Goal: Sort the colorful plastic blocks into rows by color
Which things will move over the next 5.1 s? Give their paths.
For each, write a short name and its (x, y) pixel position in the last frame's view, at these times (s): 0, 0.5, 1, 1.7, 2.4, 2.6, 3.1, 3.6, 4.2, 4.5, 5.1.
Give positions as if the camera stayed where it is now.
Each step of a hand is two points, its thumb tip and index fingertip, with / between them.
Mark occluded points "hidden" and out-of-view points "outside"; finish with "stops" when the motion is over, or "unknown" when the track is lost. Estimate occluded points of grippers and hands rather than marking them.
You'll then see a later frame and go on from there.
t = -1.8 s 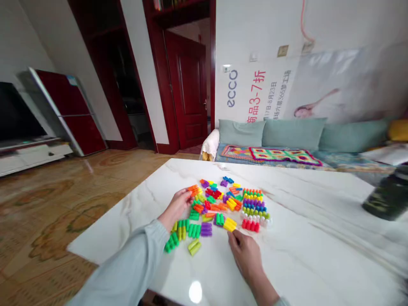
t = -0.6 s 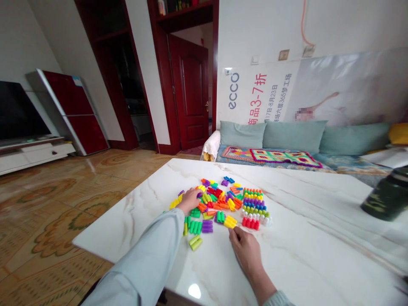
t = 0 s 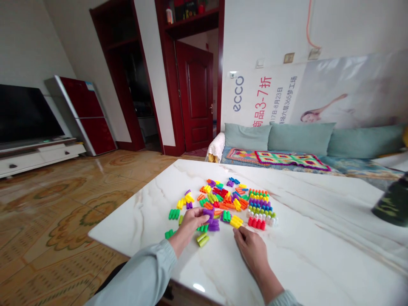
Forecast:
purple block: (208, 215) (219, 229) (214, 226) (213, 221) (210, 215) (210, 212) (209, 214) (209, 211) (213, 204) hidden hidden
yellow block: (237, 222) (237, 222) (237, 222) (229, 226) (225, 222) (225, 222) (223, 219) (222, 218) (216, 218) stops
left hand: (212, 217)/(211, 212) (219, 235)/(225, 224) (216, 240)/(219, 222) (212, 228)/(221, 226) (206, 210)/(214, 207) (207, 206)/(212, 205) (210, 207)/(215, 211) (210, 212)/(211, 211) (201, 204)/(202, 196) (212, 210)/(218, 202) (231, 206)/(238, 207)
right hand: (235, 229)/(239, 242) (220, 233)/(221, 235) (222, 225)/(222, 226) (231, 228)/(231, 219) (229, 222)/(229, 223) (231, 221)/(230, 222) (228, 219)/(227, 220) (230, 220)/(230, 222) (231, 220)/(232, 219) (230, 221)/(229, 222) (230, 223)/(227, 223)

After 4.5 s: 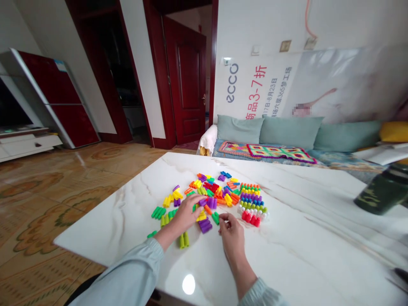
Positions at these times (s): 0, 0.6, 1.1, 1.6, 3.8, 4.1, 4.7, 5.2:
red block: hidden hidden (204, 197) hidden (211, 225) (235, 228) (269, 226) (256, 220)
yellow block: (228, 200) (228, 202) (207, 213) (207, 223) (211, 220) stops
left hand: (201, 207)/(208, 198) (222, 201)/(229, 202) (200, 210)/(209, 212) (200, 218)/(210, 215) unknown
right hand: (220, 218)/(219, 219) (220, 221)/(217, 220) (219, 220)/(217, 221) (218, 219)/(217, 221) (213, 224)/(212, 225) (237, 224)/(237, 223) (272, 226)/(266, 221) (257, 218)/(253, 217)

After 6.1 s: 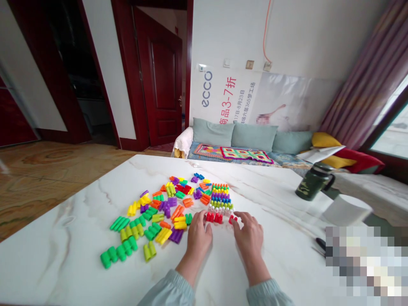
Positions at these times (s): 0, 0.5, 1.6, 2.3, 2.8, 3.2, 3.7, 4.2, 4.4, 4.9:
red block: (233, 219) (226, 218) stops
left hand: (206, 225)/(207, 212) (206, 225)/(208, 212) (206, 221)/(208, 213) (203, 224)/(206, 223) (209, 229)/(214, 229) (210, 227)/(216, 229) (208, 226)/(216, 224) (202, 221)/(207, 220) (194, 217)/(198, 215) (192, 218)/(194, 214)
right hand: (235, 219)/(234, 215) (229, 220)/(224, 212) (227, 218)/(222, 213) (206, 226)/(207, 234) (215, 226)/(213, 238) (212, 226)/(210, 234) (210, 225)/(207, 235) (204, 220)/(199, 232) (195, 216)/(191, 226) (193, 215)/(188, 226)

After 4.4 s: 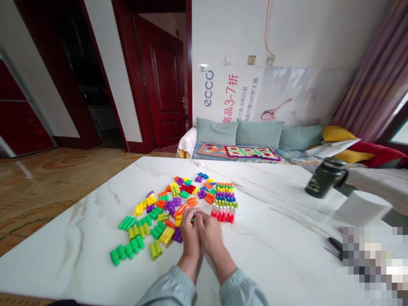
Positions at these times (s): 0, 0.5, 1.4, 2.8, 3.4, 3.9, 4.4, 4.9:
left hand: (198, 216)/(202, 214) (197, 217)/(199, 213) (195, 216)/(198, 213) (195, 217)/(199, 213) (192, 251)/(200, 239) (179, 265)/(186, 247) (180, 265)/(188, 247) (182, 265)/(190, 242)
right hand: (199, 215)/(196, 225) (197, 214)/(193, 225) (195, 214)/(191, 225) (196, 215)/(192, 225) (196, 215)/(198, 230) (220, 207)/(215, 213) (202, 219)/(202, 218) (211, 257)/(197, 246)

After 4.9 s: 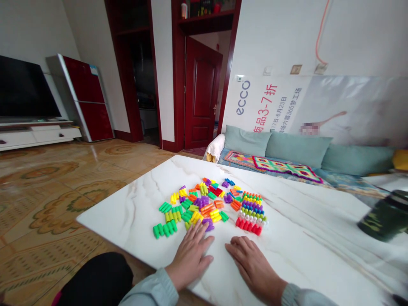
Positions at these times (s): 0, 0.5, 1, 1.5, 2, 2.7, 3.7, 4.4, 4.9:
yellow block: (196, 218) (202, 218) (198, 213) (194, 207) (190, 201) (212, 217) stops
lime green block: hidden hidden hidden hidden hidden hidden hidden (198, 216) (210, 215)
green block: (171, 227) hidden hidden hidden hidden (171, 227) (191, 223) (191, 220) (200, 216)
green block: (158, 230) (158, 230) (158, 230) hidden hidden (163, 230) hidden hidden (172, 226)
left hand: (208, 257)/(216, 239) (208, 226)/(214, 210) (209, 220)/(215, 210) (203, 202)/(208, 197) (188, 182)/(198, 185) (166, 250)/(179, 207) (192, 223)/(196, 217) (194, 221)/(198, 212) (207, 222)/(209, 211)
right hand: (236, 259)/(224, 245) (236, 258)/(224, 244) (236, 258)/(224, 244) (237, 258)/(225, 245) (236, 259)/(225, 244) (235, 259)/(225, 245) (237, 257)/(226, 245) (237, 256)/(225, 246) (229, 240)/(225, 230)

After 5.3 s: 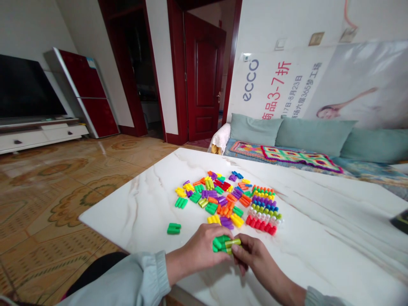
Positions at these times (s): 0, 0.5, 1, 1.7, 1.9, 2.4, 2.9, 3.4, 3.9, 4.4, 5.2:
lime green block: (233, 245) (244, 236) hidden hidden hidden hidden hidden hidden hidden hidden hidden
green block: (221, 244) (210, 224) (209, 205) hidden hidden hidden hidden hidden hidden hidden hidden
left hand: (233, 259)/(234, 241) (218, 234)/(220, 220) (213, 206)/(215, 193) (217, 234)/(223, 219) (219, 229)/(223, 224) (214, 215)/(216, 201) (208, 216)/(219, 208) (213, 214)/(214, 194) (202, 202)/(207, 195) (177, 210)/(187, 202) (178, 198)/(181, 194)
right hand: (230, 244)/(234, 255) (239, 232)/(247, 248) (232, 246)/(228, 227) (238, 265)/(229, 264) stops

